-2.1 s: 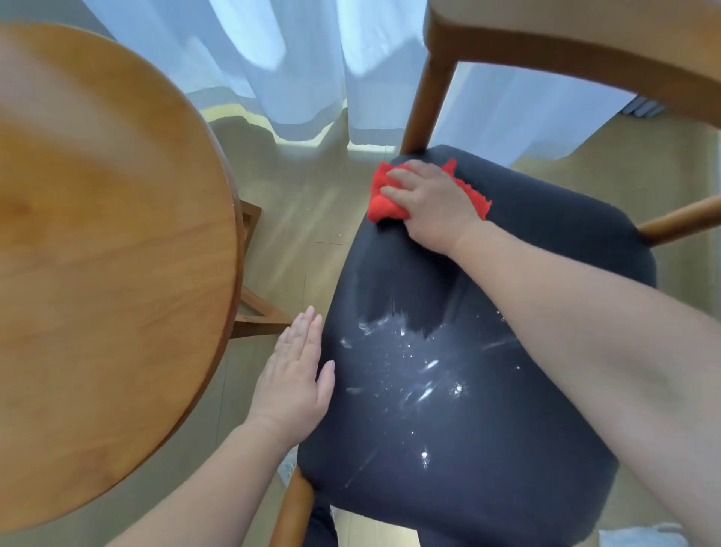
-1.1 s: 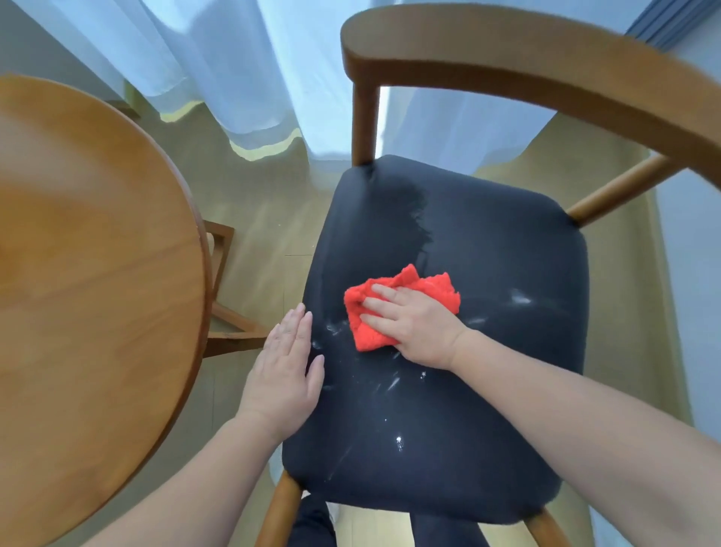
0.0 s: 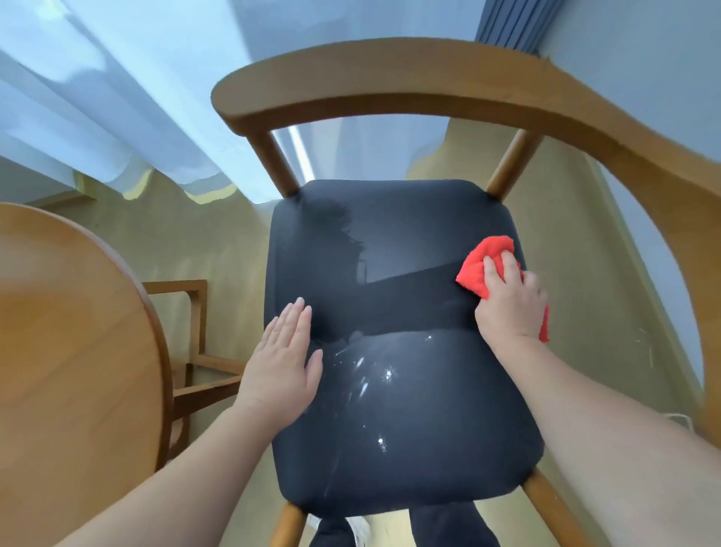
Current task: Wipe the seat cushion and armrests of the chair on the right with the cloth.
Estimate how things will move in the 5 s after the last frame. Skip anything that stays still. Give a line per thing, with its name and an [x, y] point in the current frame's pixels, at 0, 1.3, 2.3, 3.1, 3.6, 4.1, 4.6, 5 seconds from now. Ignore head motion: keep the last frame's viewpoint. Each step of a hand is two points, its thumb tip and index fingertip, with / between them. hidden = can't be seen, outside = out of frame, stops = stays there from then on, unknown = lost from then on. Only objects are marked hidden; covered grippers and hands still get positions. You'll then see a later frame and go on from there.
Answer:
red cleaning cloth: [499, 280] [389, 264] [430, 227] [462, 198] [448, 196] [330, 210] [394, 249] [484, 289]
left hand: [320, 341]/[307, 297] [310, 328]/[321, 289] [306, 341]/[321, 292] [307, 340]/[321, 292] [312, 344]/[323, 293] [309, 346]/[321, 292] [308, 344]/[320, 292] [300, 342]/[318, 290]
right hand: [492, 305]/[488, 263] [382, 272]/[363, 256] [417, 242]/[420, 209] [456, 210]/[453, 179] [437, 200]/[433, 179] [314, 214]/[298, 191] [389, 269]/[376, 262] [488, 325]/[465, 287]

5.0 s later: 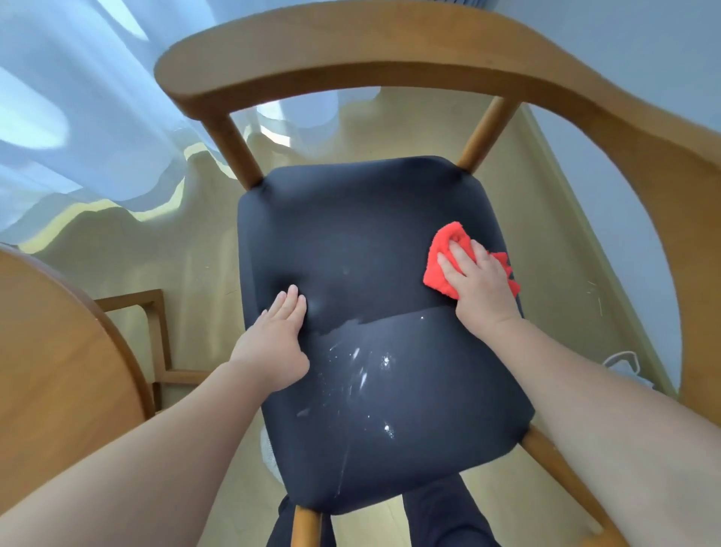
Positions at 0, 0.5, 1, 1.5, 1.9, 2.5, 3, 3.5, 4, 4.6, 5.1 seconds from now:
red cleaning cloth: [465, 265] [427, 321] [360, 339] [345, 356] [363, 400] [313, 351] [290, 364] [406, 376] [344, 412] [380, 404] [411, 398]
left hand: [290, 345]/[301, 287] [279, 380]/[289, 321] [252, 409]/[253, 355] [245, 485]/[228, 439] outside outside outside outside outside outside outside
right hand: [474, 299]/[447, 265] [421, 376]/[404, 326] [374, 356]/[337, 342] [354, 379]/[307, 366] [387, 417]/[331, 411] [326, 350]/[269, 355] [309, 383]/[268, 399] [454, 374]/[420, 404] [365, 405]/[343, 449] [416, 402]/[391, 434] [443, 390]/[427, 429]

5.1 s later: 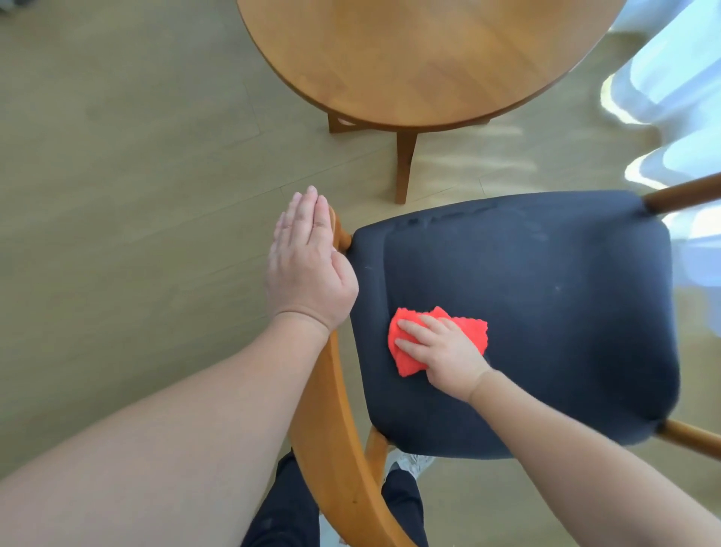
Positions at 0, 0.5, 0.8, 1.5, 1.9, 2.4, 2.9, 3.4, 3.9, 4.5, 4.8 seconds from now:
red cleaning cloth: [433, 339] [393, 242] [398, 286] [419, 369] [375, 262] [379, 291] [431, 422] [414, 355] [508, 446] [433, 360] [479, 400]
left hand: [324, 248]/[315, 196] [326, 246]/[316, 197] [321, 247]/[317, 198] [306, 329]/[297, 276] [299, 331]/[287, 281] [300, 335]/[287, 283] [302, 333]/[289, 284] [311, 333]/[296, 278] [310, 327]/[300, 274] stops
right hand: [438, 370]/[405, 351] [372, 254]/[350, 232] [381, 305]/[358, 284] [430, 407]/[398, 390] [352, 286]/[329, 272] [363, 317]/[341, 309] [449, 464]/[416, 451] [423, 380]/[389, 365] [535, 488]/[529, 489] [438, 382]/[401, 368] [513, 439]/[465, 419]

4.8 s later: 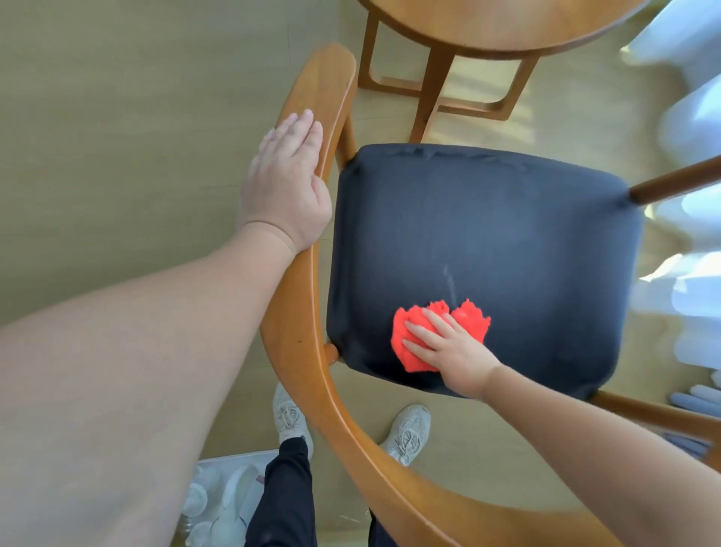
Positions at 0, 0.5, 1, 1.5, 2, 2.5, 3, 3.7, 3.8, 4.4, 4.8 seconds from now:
red cleaning cloth: [436, 334] [462, 299] [475, 358] [516, 370] [581, 381] [462, 376] [416, 333] [426, 243] [440, 192] [384, 139] [363, 96]
left hand: [305, 166]/[311, 117] [307, 164]/[311, 114] [306, 170]/[310, 121] [360, 208]/[383, 187] [470, 252]/[500, 248] [452, 211]/[475, 221] [486, 181]/[512, 204] [448, 161]/[463, 162] [436, 128]/[449, 121] outside/[375, 20] [357, 58]/[371, 84]
right hand: [458, 374]/[418, 349] [486, 327]/[444, 313] [477, 388]/[447, 353] [517, 401]/[505, 355] [564, 401]/[599, 375] [431, 377]/[477, 375] [411, 319]/[424, 323] [421, 286]/[458, 245] [439, 241]/[447, 179] [385, 180]/[373, 149] [357, 111]/[369, 66]

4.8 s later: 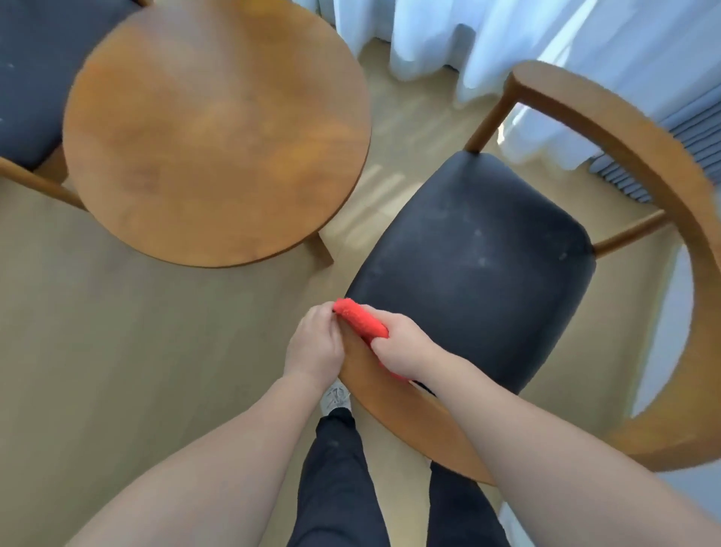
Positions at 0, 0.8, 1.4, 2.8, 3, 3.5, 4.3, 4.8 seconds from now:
red cleaning cloth: [366, 327] [468, 415] [564, 444] [662, 409] [679, 388] [709, 302] [695, 261] [680, 220]
left hand: [333, 315]/[342, 308] [387, 333]/[388, 317] [447, 370]/[445, 362] [460, 385]/[452, 378] [457, 383]/[451, 371] [461, 380]/[454, 375] [481, 319]/[479, 310] [484, 314]/[485, 305]
right hand: [377, 338]/[345, 311] [480, 439]/[440, 398] [570, 480]/[525, 442] [618, 422]/[620, 419] [634, 402]/[637, 396] [662, 336]/[662, 309] [657, 291]/[651, 259] [657, 255]/[632, 224]

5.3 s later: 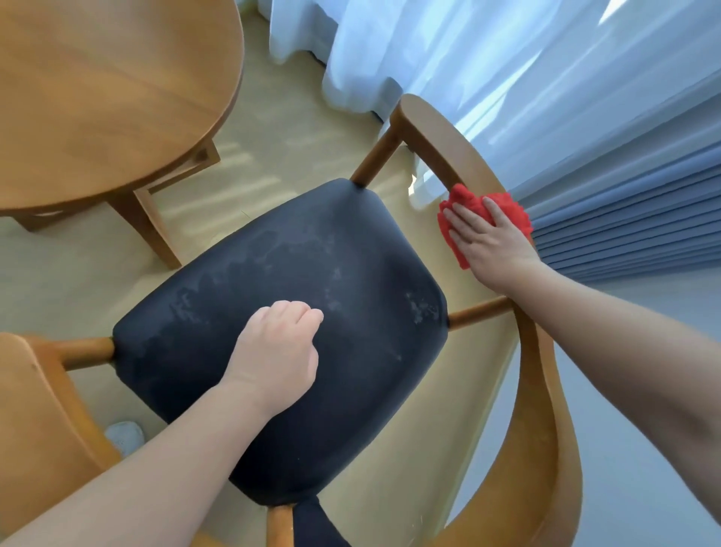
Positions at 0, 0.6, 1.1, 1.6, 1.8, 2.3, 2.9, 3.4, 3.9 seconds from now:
red cleaning cloth: [483, 224] [412, 137] [426, 145] [408, 124] [429, 130] [503, 224] [539, 341] [556, 424] [541, 523]
left hand: [298, 341]/[307, 331] [278, 304]/[289, 284] [281, 286]/[290, 266] [296, 284]/[309, 258] [299, 276]/[313, 252] [330, 318]/[351, 294] [364, 365]/[387, 337] [331, 422]/[365, 382] [150, 533]/[232, 479]
right hand: [463, 254]/[444, 220] [406, 172]/[379, 139] [421, 180]/[395, 152] [398, 144]/[393, 104] [415, 143]/[426, 105] [483, 231]/[507, 201] [528, 353]/[562, 330] [541, 437]/[585, 419] [498, 536]/outside

